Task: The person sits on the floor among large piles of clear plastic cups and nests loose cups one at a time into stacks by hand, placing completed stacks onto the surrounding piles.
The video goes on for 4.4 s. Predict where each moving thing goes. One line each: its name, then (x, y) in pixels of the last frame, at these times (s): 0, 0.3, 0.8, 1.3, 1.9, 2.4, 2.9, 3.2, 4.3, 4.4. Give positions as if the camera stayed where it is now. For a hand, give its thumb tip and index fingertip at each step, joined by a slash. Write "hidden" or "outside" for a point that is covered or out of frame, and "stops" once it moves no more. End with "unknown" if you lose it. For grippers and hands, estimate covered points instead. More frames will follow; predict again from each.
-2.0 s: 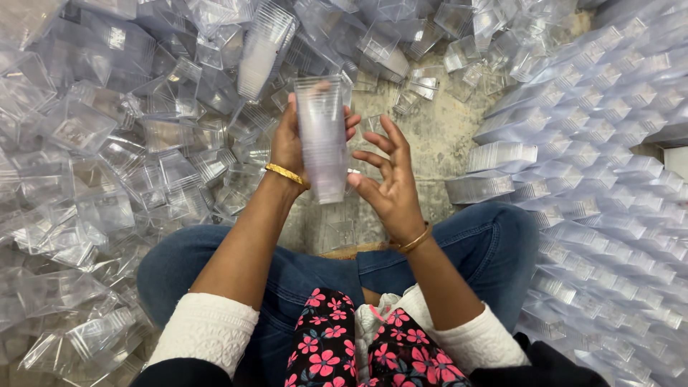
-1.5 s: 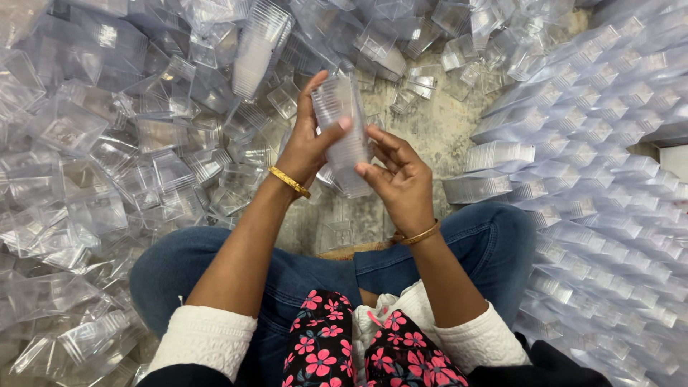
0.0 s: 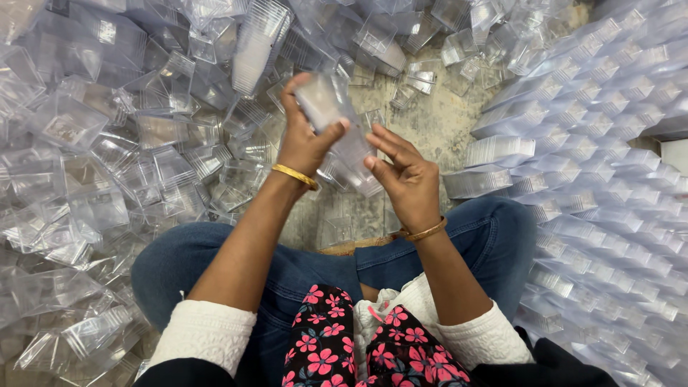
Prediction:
stack of clear plastic cups: (337, 129) (342, 128) (361, 141) (343, 116) (353, 123) (341, 119) (324, 113) (330, 145) (358, 183) (353, 179)
left hand: (349, 127)/(308, 71) (357, 145)/(332, 76) (368, 160)/(336, 82) (360, 134)/(303, 68) (364, 135)/(314, 72) (353, 124)/(296, 69) (293, 84)/(293, 63) (293, 115)/(314, 100) (346, 142)/(350, 123) (334, 139)/(342, 124)
right hand: (368, 163)/(369, 140) (407, 148)/(414, 133) (412, 131)/(396, 110) (374, 170)/(388, 131) (382, 171)/(389, 134) (391, 180)/(397, 155) unknown

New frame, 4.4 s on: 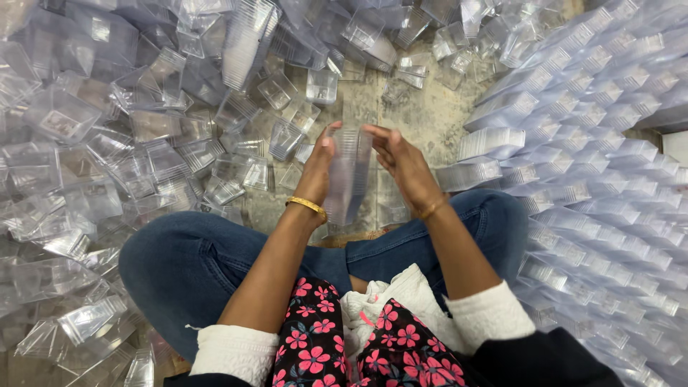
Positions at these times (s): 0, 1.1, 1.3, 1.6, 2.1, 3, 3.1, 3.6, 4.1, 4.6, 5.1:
stack of clear plastic cups: (348, 175) (372, 160) (366, 178) (376, 185) (327, 152) (354, 192) (356, 194) (361, 207) (366, 204) (369, 200) (369, 200)
left hand: (328, 135)/(338, 121) (357, 146)/(361, 130) (351, 144)/(363, 133) (367, 152)/(384, 141) (303, 131)/(314, 113) (332, 145)/(359, 153) (336, 146)/(362, 160) (354, 156)/(377, 166) (355, 156)/(384, 166) (355, 154)/(379, 171) (358, 155)/(376, 177)
right hand: (385, 140)/(375, 129) (410, 130)/(412, 110) (403, 140)/(393, 131) (437, 158)/(432, 152) outside (396, 120)/(384, 116) (395, 145)/(381, 139) (405, 128)/(399, 121) (435, 99)/(429, 98) (411, 155)/(397, 148) (413, 160)/(406, 153)

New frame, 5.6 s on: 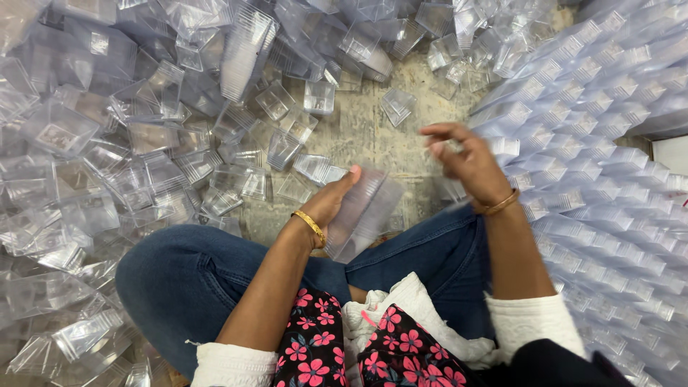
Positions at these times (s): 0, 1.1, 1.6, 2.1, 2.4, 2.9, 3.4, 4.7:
stack of clear plastic cups: (362, 213) (358, 211) (350, 198) (352, 207) (353, 206) (352, 211) (354, 207) (466, 131)
clear plastic cup: (398, 106) (398, 106) (400, 115) (394, 151) (407, 153) (404, 155) hidden hidden
clear plastic cup: hidden hidden hidden hidden hidden (370, 128) (370, 128) (354, 156)
left hand: (356, 168)/(373, 186) (358, 176)/(356, 169) (350, 174)/(354, 164) (354, 176)/(353, 165) (354, 176)/(353, 165) (357, 179)/(355, 168) (355, 174)/(358, 161) (301, 142)/(316, 136)
right hand: (422, 162)/(418, 138) (452, 128)/(447, 128) (420, 112)/(423, 99) (410, 137)/(407, 135) (411, 144)/(409, 140) (410, 145)/(407, 142) (379, 145)/(375, 134) (373, 171)/(356, 124)

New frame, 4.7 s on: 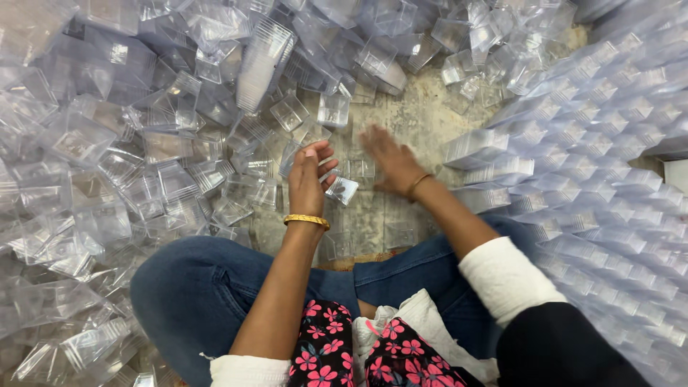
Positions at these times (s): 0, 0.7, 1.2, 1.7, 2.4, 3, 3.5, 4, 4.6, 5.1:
tall stack of clear plastic cups: (264, 62) (264, 62) (264, 62) (264, 62) (302, 96) (306, 100) stops
small stack of clear plastic cups: (340, 189) (340, 189) (340, 189) (340, 189) (373, 210) (376, 178) (347, 159) (352, 162) (341, 150) (347, 158)
clear plastic cup: (361, 164) (374, 173) hidden hidden hidden hidden hidden hidden hidden hidden
left hand: (309, 150)/(324, 144) (357, 164)/(365, 169) (311, 124)/(312, 118) (266, 115)/(218, 90) (338, 139)/(333, 114) (385, 178)/(381, 158) (362, 146)/(354, 143) (368, 150)/(363, 141) (349, 138)/(336, 135) (355, 140)/(356, 130)
right hand: (379, 180)/(364, 132) (383, 199)/(390, 159) (644, 126)/(670, 105) (461, 154)/(463, 138) (392, 220)/(387, 199) (393, 166)/(390, 160) (370, 162)/(363, 158) (371, 150)/(372, 140) (392, 156)/(389, 155) (380, 186)/(382, 178)

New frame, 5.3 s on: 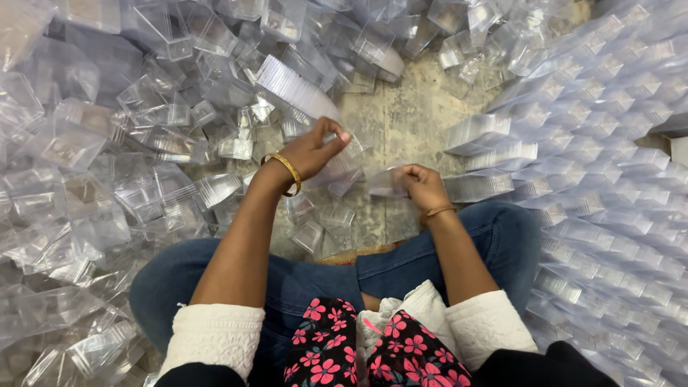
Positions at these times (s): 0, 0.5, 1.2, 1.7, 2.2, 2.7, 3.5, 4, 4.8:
small stack of clear plastic cups: (340, 159) (346, 163) (323, 158) (331, 170) (286, 128) (293, 129) (331, 178) (321, 167) (372, 168)
short stack of clear cups: (343, 183) (343, 183) (386, 173) hidden hidden hidden hidden hidden hidden
left hand: (348, 138)/(338, 136) (355, 138)/(353, 118) (338, 114)/(326, 119) (352, 131)/(357, 119) (276, 76)/(285, 80) (288, 86)/(289, 91) (352, 148)/(350, 134) (331, 123)/(338, 122) (349, 119)/(352, 115)
right hand: (394, 173)/(389, 172) (379, 165)/(374, 162) (403, 173)/(402, 176) (377, 148)/(367, 151) (352, 183)/(359, 179) (332, 153)/(335, 147) (376, 157)/(367, 148) (379, 176)/(381, 170) (365, 196)/(386, 119)

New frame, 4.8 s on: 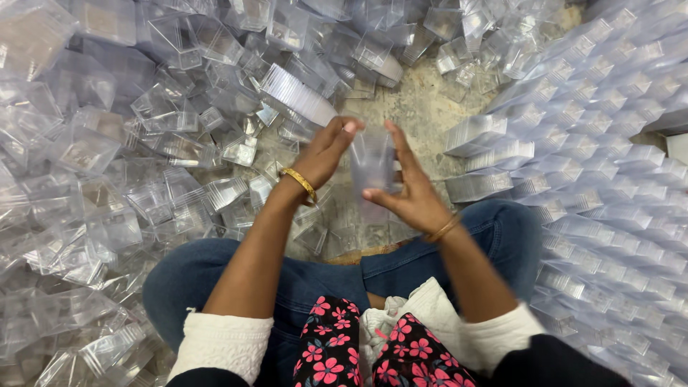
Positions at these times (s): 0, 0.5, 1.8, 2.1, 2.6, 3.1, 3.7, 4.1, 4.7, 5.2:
tall stack of clear plastic cups: (300, 97) (302, 101) (336, 144) (346, 150) (345, 165) (358, 176) (372, 200) (371, 187) (352, 184) (348, 195)
small stack of clear plastic cups: (373, 172) (482, 137) (488, 123) stops
left hand: (350, 125)/(352, 122) (311, 119)/(316, 120) (335, 150)/(306, 108) (346, 149)/(325, 116) (347, 171)/(344, 113) (358, 153)/(366, 135) (372, 168)/(390, 157) (361, 152)/(374, 139) (338, 140)/(356, 159) (367, 174)/(363, 170)
right hand: (367, 200)/(386, 125) (445, 186)/(440, 151) (334, 184)/(358, 126) (339, 183)/(367, 131) (403, 152)/(441, 117) (410, 163)/(398, 155) (423, 191)/(421, 184) (658, 114)/(650, 103) (410, 167)/(402, 144) (386, 189)/(381, 164)

